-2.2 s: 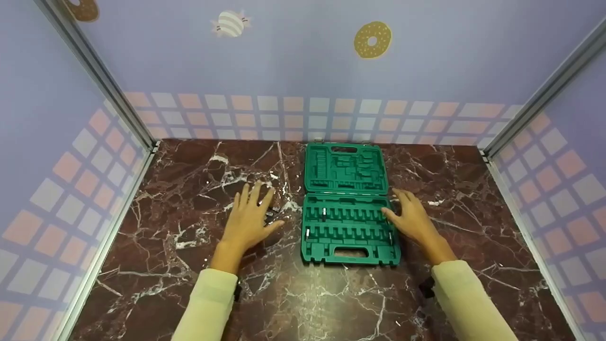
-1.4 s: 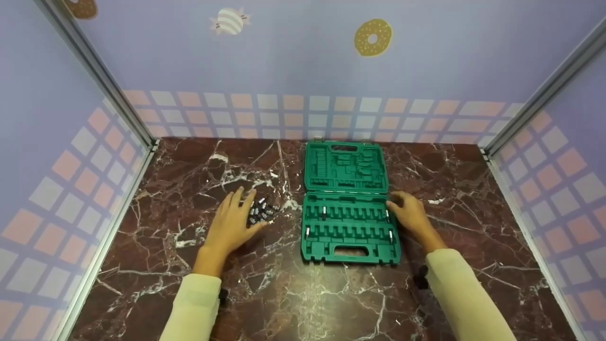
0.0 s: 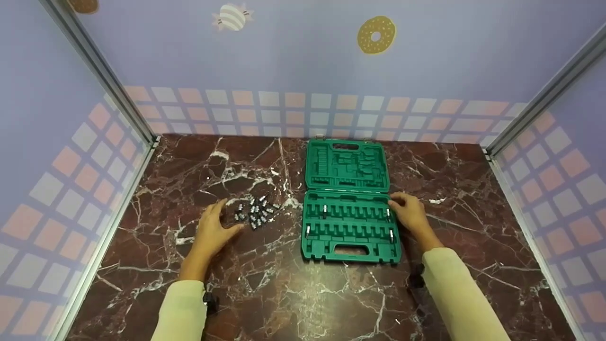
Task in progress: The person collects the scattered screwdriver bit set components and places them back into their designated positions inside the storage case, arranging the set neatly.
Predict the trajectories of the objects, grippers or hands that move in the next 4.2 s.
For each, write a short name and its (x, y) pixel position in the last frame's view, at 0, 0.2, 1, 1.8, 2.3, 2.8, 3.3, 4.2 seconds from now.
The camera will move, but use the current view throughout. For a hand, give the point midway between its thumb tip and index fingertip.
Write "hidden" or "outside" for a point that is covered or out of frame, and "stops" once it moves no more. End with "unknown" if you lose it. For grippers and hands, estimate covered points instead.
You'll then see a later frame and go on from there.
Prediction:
small silver socket bit: (238, 216) (238, 216) (236, 216) (232, 216) (228, 213) (237, 208) (262, 198) (294, 201)
left hand: (232, 207) (232, 209) (237, 210) (231, 210) (226, 209) (238, 202) (260, 196) (294, 195)

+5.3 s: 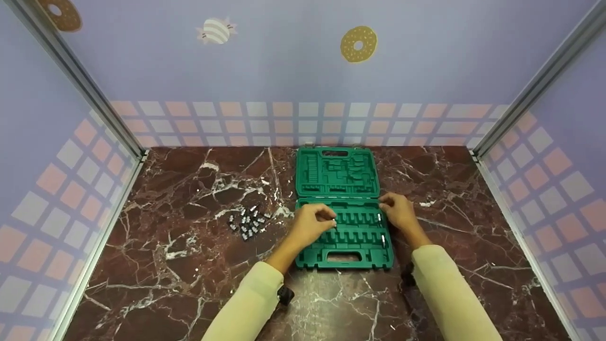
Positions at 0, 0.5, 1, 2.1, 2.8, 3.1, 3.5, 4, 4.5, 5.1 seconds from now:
small silver socket bit: (334, 222) (350, 227) (365, 230) (375, 235) stops
left hand: (333, 216) (348, 221) (363, 225) (374, 230) (374, 226) (373, 226) (373, 226) (371, 226) (362, 221) (335, 216)

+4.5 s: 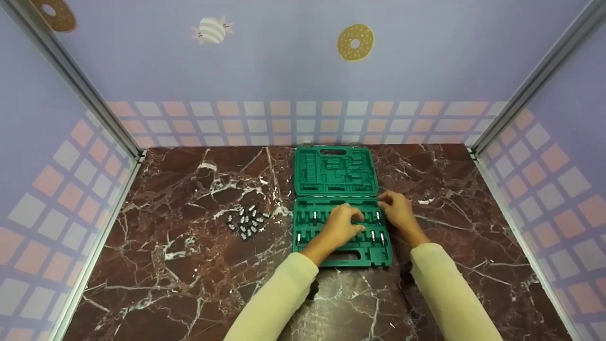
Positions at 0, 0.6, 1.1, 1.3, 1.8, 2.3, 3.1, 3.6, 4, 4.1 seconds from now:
left hand: (361, 220) (333, 214) (303, 209) (294, 210) (259, 207) (231, 208) (228, 210) (227, 210) stops

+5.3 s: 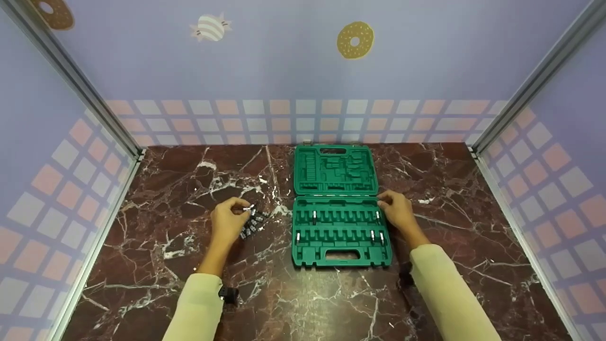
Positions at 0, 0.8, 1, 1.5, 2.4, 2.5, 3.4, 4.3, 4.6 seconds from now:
small silver socket bit: (247, 209) (274, 209) (282, 210) (302, 212) (332, 218) (335, 219) (356, 227) (363, 233) (363, 236)
left hand: (247, 204) (273, 204) (281, 205) (301, 208) (332, 213) (334, 214) (356, 222) (363, 227) (364, 225)

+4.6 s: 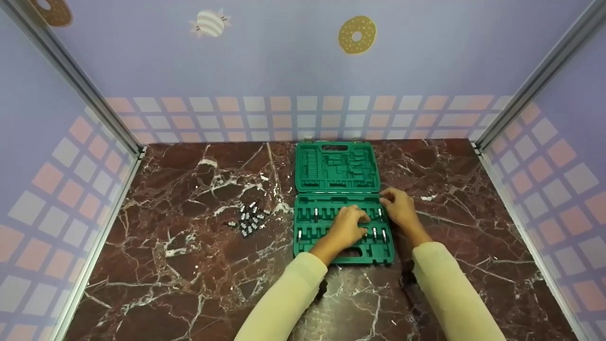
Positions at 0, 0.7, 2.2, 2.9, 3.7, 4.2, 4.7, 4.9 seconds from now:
left hand: (366, 222) (365, 222) (357, 214) (319, 206) (265, 199) (240, 203) (227, 216) (227, 218)

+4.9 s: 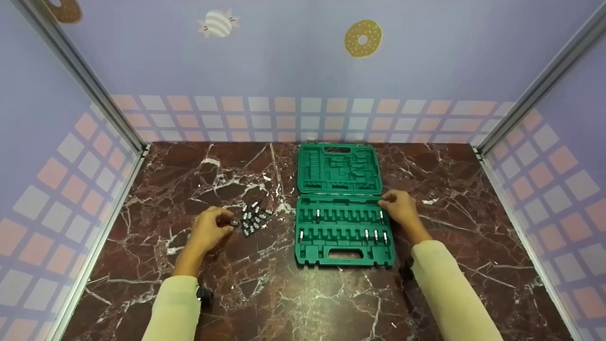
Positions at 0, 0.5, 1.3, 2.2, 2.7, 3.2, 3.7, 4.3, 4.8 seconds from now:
small silver socket bit: (234, 224) (235, 223) (237, 220) (264, 212) (285, 212) (304, 211) (324, 217) (342, 224) (352, 228)
left hand: (229, 217) (234, 219) (234, 217) (261, 209) (282, 207) (302, 208) (323, 214) (341, 219) (351, 223)

